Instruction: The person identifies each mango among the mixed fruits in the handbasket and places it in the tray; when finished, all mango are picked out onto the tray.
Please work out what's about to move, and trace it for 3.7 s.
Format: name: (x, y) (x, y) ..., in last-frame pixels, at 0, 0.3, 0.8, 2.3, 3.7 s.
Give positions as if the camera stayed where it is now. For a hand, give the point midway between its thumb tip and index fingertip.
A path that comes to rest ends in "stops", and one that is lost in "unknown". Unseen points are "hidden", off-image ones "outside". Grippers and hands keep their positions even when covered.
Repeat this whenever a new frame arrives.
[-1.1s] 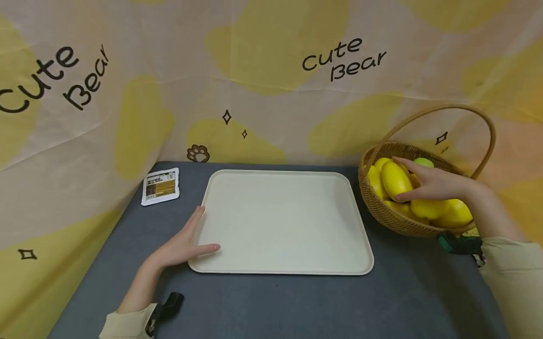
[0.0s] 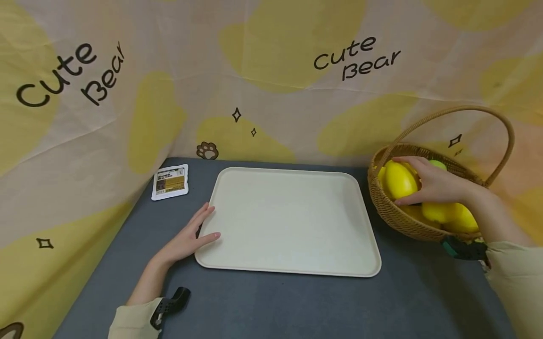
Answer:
yellow mango: (400, 182) (414, 178) (372, 192) (240, 187) (236, 188)
right hand: (393, 180) (405, 176) (365, 190) (234, 185) (236, 186)

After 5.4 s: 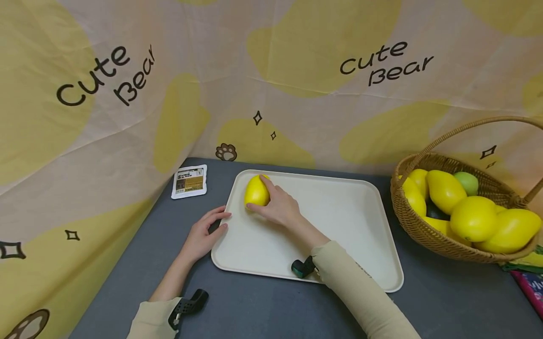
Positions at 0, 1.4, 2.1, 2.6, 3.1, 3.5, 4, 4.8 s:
yellow mango: (473, 218) (473, 218) (473, 218) (473, 218) (472, 218) (473, 219) (467, 214) (387, 203)
right hand: (251, 191) (251, 191) (295, 206) (385, 213) (456, 202) (468, 209) (462, 204) (379, 201)

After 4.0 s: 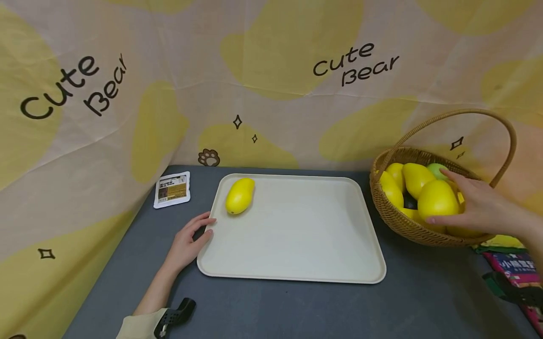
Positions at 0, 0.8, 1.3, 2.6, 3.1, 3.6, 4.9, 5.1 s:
yellow mango: (439, 203) (363, 198) (319, 201) (277, 199) stops
right hand: (432, 194) (356, 195) (313, 199) (271, 196) (269, 196) (269, 195) (334, 191) (369, 193)

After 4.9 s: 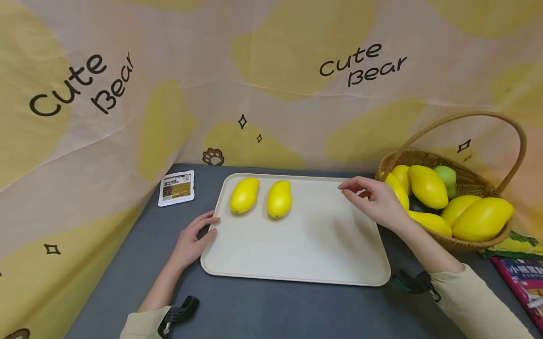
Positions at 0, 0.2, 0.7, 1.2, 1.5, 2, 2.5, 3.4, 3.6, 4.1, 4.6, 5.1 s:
yellow mango: (484, 218) (484, 218) (480, 218) (472, 216) (469, 214) (466, 206) (420, 189) (326, 200) (318, 201) (315, 201) stops
left hand: (214, 225) (214, 225) (214, 226) (214, 226) (214, 226) (214, 226) (217, 227) (225, 237) unknown
right hand: (339, 192) (375, 194) (473, 204) (468, 208) (459, 212) (458, 202) (421, 187) (324, 197) (316, 198) (311, 198) (311, 198) unknown

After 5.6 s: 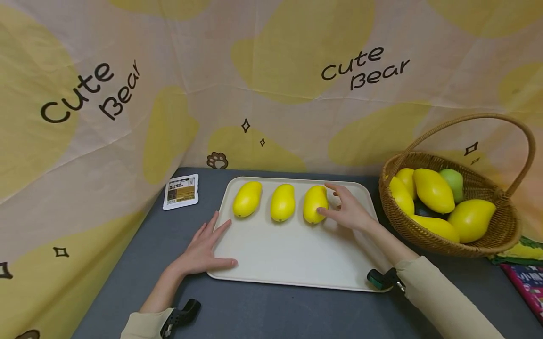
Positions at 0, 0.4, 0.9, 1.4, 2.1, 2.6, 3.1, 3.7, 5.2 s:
yellow mango: (434, 191) (434, 191) (434, 191) (436, 194) (454, 200) (467, 194) (469, 197) (467, 194) (348, 210)
right hand: (318, 197) (345, 203) (412, 186) (418, 191) (441, 193) (455, 196) (459, 194) (458, 188) (346, 205)

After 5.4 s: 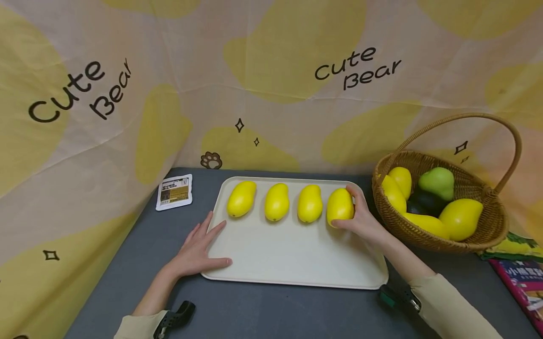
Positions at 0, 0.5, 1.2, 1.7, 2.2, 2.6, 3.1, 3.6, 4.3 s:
yellow mango: (427, 226) (427, 226) (427, 226) (427, 226) (427, 226) (427, 226) (427, 226) (425, 224) (422, 195)
right hand: (337, 203) (337, 202) (336, 201) (337, 202) (338, 206) (360, 215) (413, 208) (412, 224) (420, 190)

